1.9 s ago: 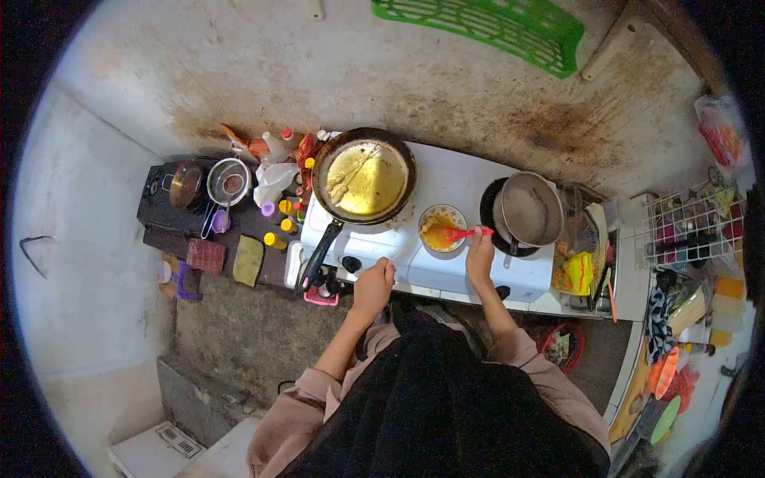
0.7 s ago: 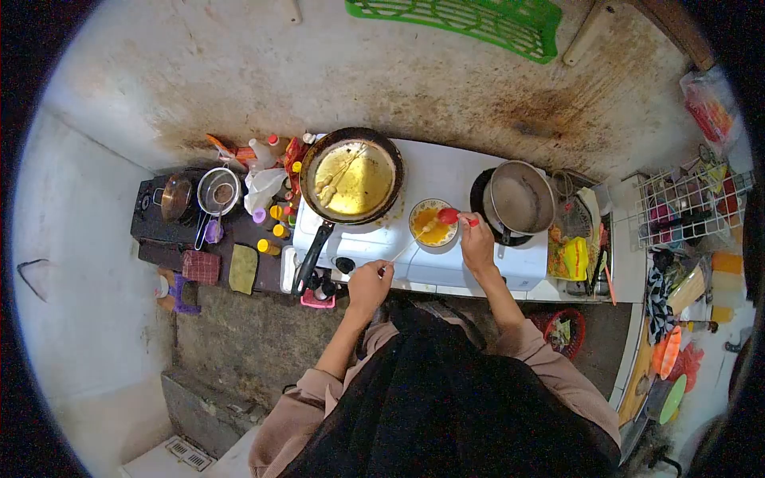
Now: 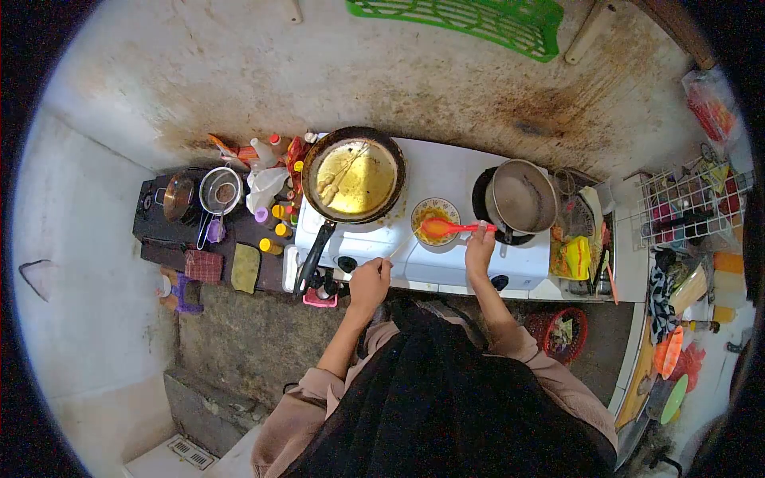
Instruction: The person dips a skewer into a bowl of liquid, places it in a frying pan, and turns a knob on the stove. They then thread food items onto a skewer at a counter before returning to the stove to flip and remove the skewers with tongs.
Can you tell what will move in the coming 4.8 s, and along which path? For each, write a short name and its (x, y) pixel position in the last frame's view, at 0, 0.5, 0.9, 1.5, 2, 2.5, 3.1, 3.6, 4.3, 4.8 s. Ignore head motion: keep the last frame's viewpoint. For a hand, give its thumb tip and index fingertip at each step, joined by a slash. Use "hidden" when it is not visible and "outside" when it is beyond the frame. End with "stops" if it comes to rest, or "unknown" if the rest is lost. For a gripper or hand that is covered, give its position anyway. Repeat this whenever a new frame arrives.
red plastic spoon: (455, 228) (459, 213) (456, 224) (458, 227) (458, 210) (457, 227) (454, 233) stops
bamboo skewer with food: (404, 247) (406, 248) (406, 246) (405, 248) (405, 248) (408, 248) (421, 249) stops
left hand: (387, 261)/(388, 267) (393, 266)/(390, 271) (393, 266)/(388, 272) (392, 265)/(388, 269) (395, 267)/(390, 268) (401, 271)/(394, 271) (403, 306)/(396, 309) (416, 349)/(408, 343) (301, 322)/(302, 321) (316, 263)/(319, 275)
right hand: (482, 223)/(471, 226) (475, 215)/(470, 213) (465, 220)/(463, 220) (483, 221)/(473, 223) (473, 213)/(468, 210) (465, 229)/(464, 230) (442, 309)/(447, 300) (445, 347)/(446, 339) (416, 366)/(421, 360) (347, 353)/(355, 346)

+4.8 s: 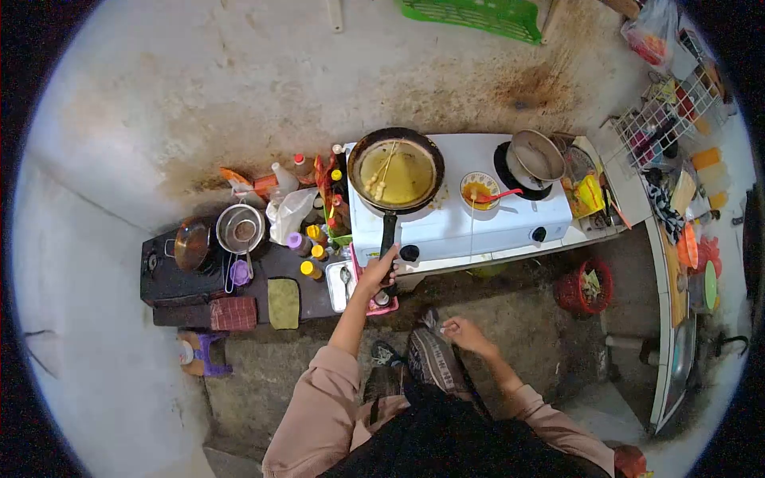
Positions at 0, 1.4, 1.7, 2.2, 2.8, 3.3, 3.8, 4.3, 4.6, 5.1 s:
black frying pan: (396, 171) (337, 177) (323, 179) (314, 182) (317, 188) (317, 191) stops
left hand: (396, 246)/(397, 260) (341, 268)/(338, 287) (333, 270)/(330, 292) (326, 272)/(325, 294) (326, 278)/(325, 299) (326, 280)/(326, 301) stops
right hand: (442, 332)/(445, 325) (414, 251)/(404, 259) (412, 251)/(403, 258) (411, 251)/(403, 259) (415, 252)/(405, 254) (409, 250)/(404, 264) stops

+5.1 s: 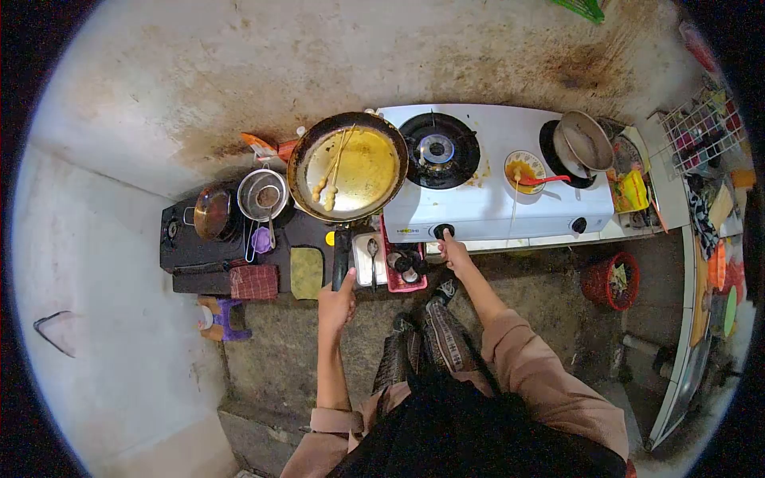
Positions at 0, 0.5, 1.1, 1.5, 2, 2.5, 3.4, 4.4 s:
black frying pan: (348, 167) (351, 169) (410, 146) (432, 140) stops
left hand: (354, 271)/(350, 294) (356, 272)/(352, 293) (402, 244)/(393, 266) (426, 224)/(415, 246) (432, 228)/(423, 247) (387, 269)/(393, 276) (439, 335)/(431, 330) (609, 261)/(607, 264)
right hand: (444, 230)/(437, 243) (444, 229)/(439, 247) (476, 289)/(481, 286) (497, 286)/(500, 276) (503, 285)/(501, 278) (496, 300)/(504, 291) (523, 353)/(524, 354) (636, 275)/(637, 276)

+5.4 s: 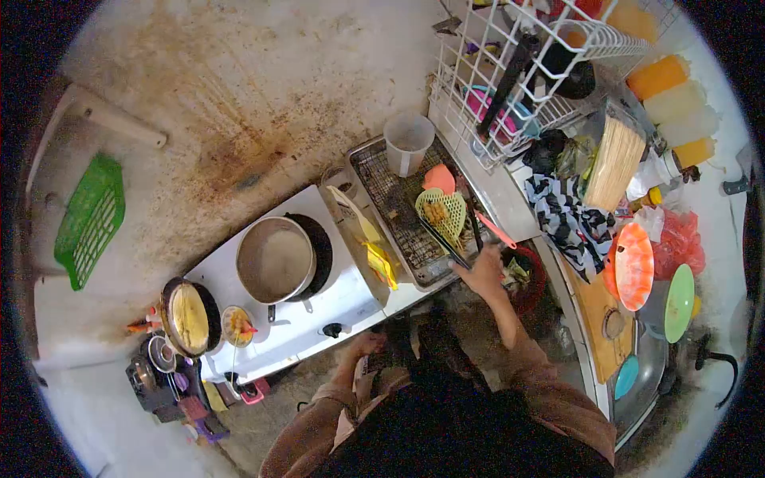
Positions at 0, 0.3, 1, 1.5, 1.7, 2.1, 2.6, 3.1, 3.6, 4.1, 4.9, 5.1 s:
black and steel tongs: (445, 243) (470, 272) (270, 386) (182, 343) (171, 327) (170, 316) (167, 324) (168, 325) (169, 305) (169, 304) (180, 302) (179, 306)
left hand: (380, 337)/(379, 339) (377, 363)/(374, 362) (348, 430)/(349, 431) (337, 448)/(342, 450) (303, 440)/(310, 441) (297, 428)/(305, 430) (294, 422)/(301, 424) (306, 426)/(313, 428) (307, 426)/(316, 430) (308, 422)/(317, 424) (289, 425)/(297, 426) (298, 418)/(305, 419)
right hand: (454, 265)/(482, 245) (482, 323)/(487, 302) (314, 411)/(311, 394) (197, 344)/(182, 332) (175, 318)/(165, 314) (172, 306)/(163, 303) (169, 321)/(154, 310) (169, 316)/(156, 311) (165, 297)/(171, 287) (161, 299)/(173, 296) (175, 300)/(190, 300) (175, 306)/(189, 304)

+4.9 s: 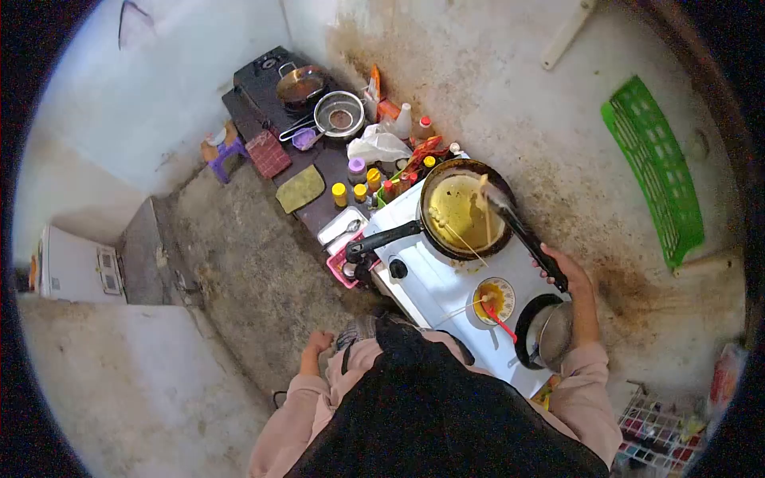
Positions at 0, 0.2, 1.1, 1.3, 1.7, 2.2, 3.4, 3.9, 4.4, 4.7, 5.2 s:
black and steel tongs: (526, 237) (530, 242) (510, 266) (524, 337) outside outside (592, 463) outside (591, 418) (584, 354) (578, 340)
bamboo skewer with fried food: (485, 208) (488, 207) (478, 222) (501, 257) (525, 441) (544, 458) (552, 430) stops
left hand: (331, 334)/(329, 341) (328, 329)/(326, 334) (301, 309)/(298, 310) (298, 315)/(296, 315) (330, 317)/(333, 312) (372, 358)/(368, 359) (387, 370)/(382, 372) (400, 365)/(394, 365) (362, 343)/(352, 341) (335, 330)/(331, 328) (330, 318)/(322, 320)
right hand: (543, 245)/(536, 258) (544, 252)/(537, 263) (516, 292)/(507, 303) (514, 356)/(498, 359) outside outside (570, 474)/outside outside/(549, 475) (552, 435)/(545, 428) (559, 368)/(572, 377) (556, 353)/(573, 365)

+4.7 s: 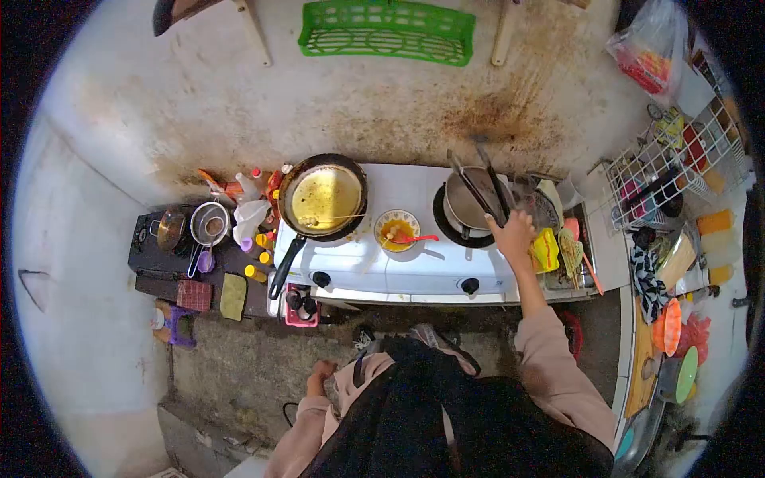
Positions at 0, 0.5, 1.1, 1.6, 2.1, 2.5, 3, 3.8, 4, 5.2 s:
bamboo skewer with food: (387, 257) (387, 257) (387, 257) (387, 257) (387, 257) (387, 257) (387, 257) (387, 257) (387, 251) (420, 228)
black and steel tongs: (486, 189) (475, 187) (409, 196) (579, 224) (586, 253) (568, 249) (570, 254) (564, 257) stops
left hand: (334, 362)/(333, 363) (323, 357)/(321, 364) (331, 360)/(329, 365) (340, 349)/(337, 351) (436, 331)/(432, 329) (395, 365)/(390, 368) (389, 353)/(384, 353) (374, 263)/(377, 268) (380, 267)/(386, 269) (346, 341)/(348, 347)
right hand: (488, 219)/(512, 214) (478, 213)/(505, 206) (423, 225)/(450, 217) (551, 259)/(568, 258) (571, 270)/(584, 277) (554, 262)/(565, 264) (557, 274)/(575, 269) (394, 267)/(396, 273) (386, 265)/(388, 264) (437, 227)/(443, 231)

